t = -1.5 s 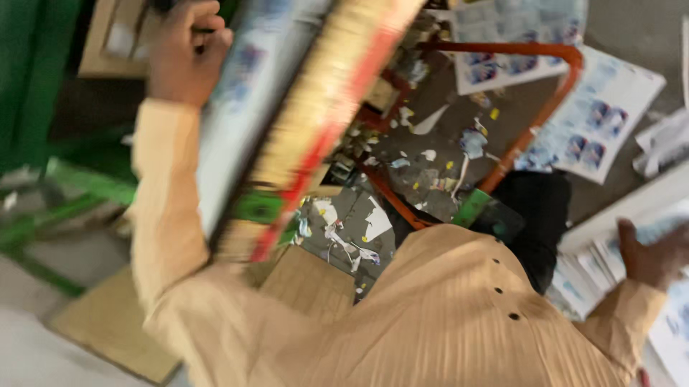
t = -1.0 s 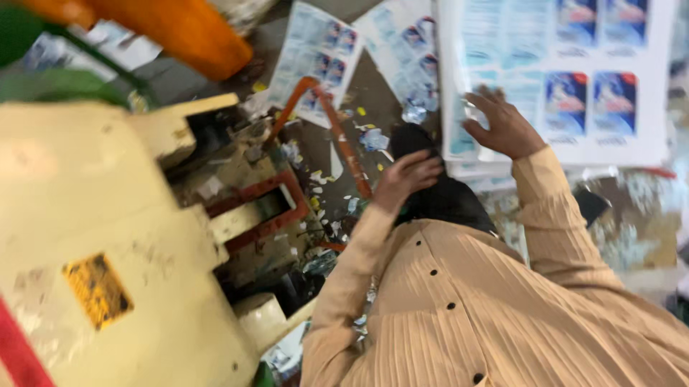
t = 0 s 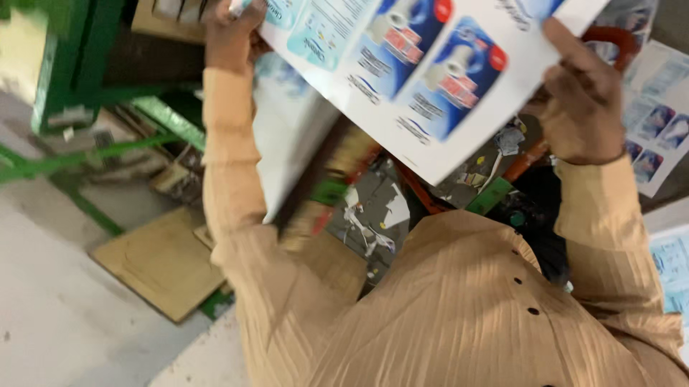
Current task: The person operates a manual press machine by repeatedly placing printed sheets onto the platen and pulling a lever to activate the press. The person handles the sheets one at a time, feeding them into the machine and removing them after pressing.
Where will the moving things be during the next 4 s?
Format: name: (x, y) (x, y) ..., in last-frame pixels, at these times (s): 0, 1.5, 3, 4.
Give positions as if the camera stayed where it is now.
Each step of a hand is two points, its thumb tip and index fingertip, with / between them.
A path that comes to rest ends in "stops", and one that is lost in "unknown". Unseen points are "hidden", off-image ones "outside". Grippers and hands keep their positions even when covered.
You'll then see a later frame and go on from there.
printed label sheet: (672, 274) outside (342, 42) hidden
left hand: (259, 7)/outside (630, 253)/(630, 250) (241, 70)/(230, 67) (657, 285)/(657, 277)
right hand: (548, 75)/(547, 31) (678, 276)/outside (638, 162)/(627, 143) outside

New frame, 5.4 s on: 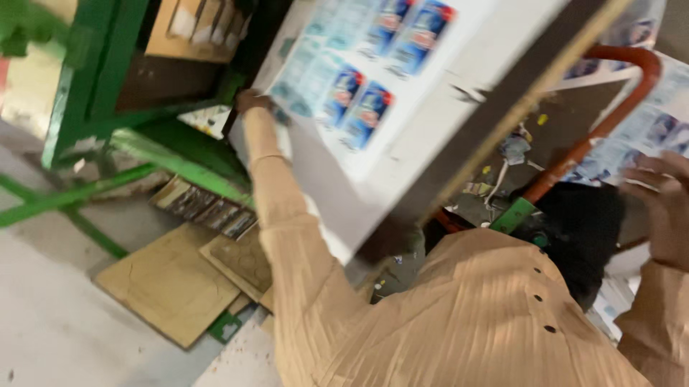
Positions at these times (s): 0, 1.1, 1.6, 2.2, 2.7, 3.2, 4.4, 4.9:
printed label sheet: (371, 59) hidden (301, 51) hidden hidden hidden hidden hidden
printed label sheet: hidden outside outside (404, 52) hidden hidden (606, 33) hidden
printed label sheet: hidden hidden hidden outside outside outside (431, 36) (354, 2)
left hand: (272, 92)/(261, 85) (614, 255)/(606, 250) (520, 130)/(523, 122) (291, 85)/(278, 81) outside outside (302, 71)/(292, 67) (254, 27)/(235, 13)
right hand: (664, 182)/(662, 163) (646, 247)/(688, 240) outside (543, 98)/(554, 54) outside unknown

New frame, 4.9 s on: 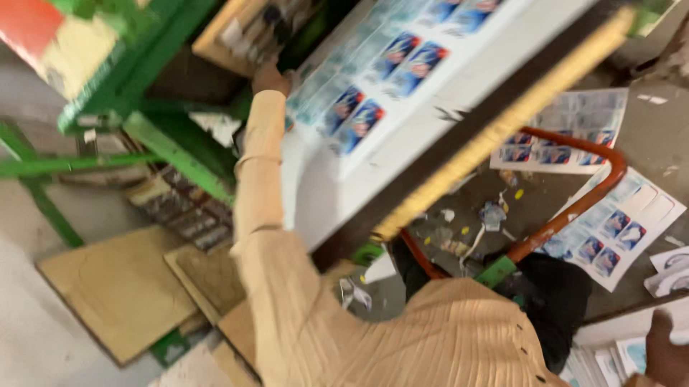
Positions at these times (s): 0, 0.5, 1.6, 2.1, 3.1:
printed label sheet: (388, 70) hidden (339, 85) hidden hidden
printed label sheet: (646, 364) (637, 356) (675, 280) (422, 134) hidden
left hand: (298, 66)/(284, 51) (569, 248)/(587, 247) (612, 207)/(621, 183) (322, 118)/(310, 112) (547, 333)/(552, 332)
right hand: (647, 298)/(663, 296) (629, 311)/(644, 315) outside (496, 182)/(494, 160) (582, 328)/(616, 343)

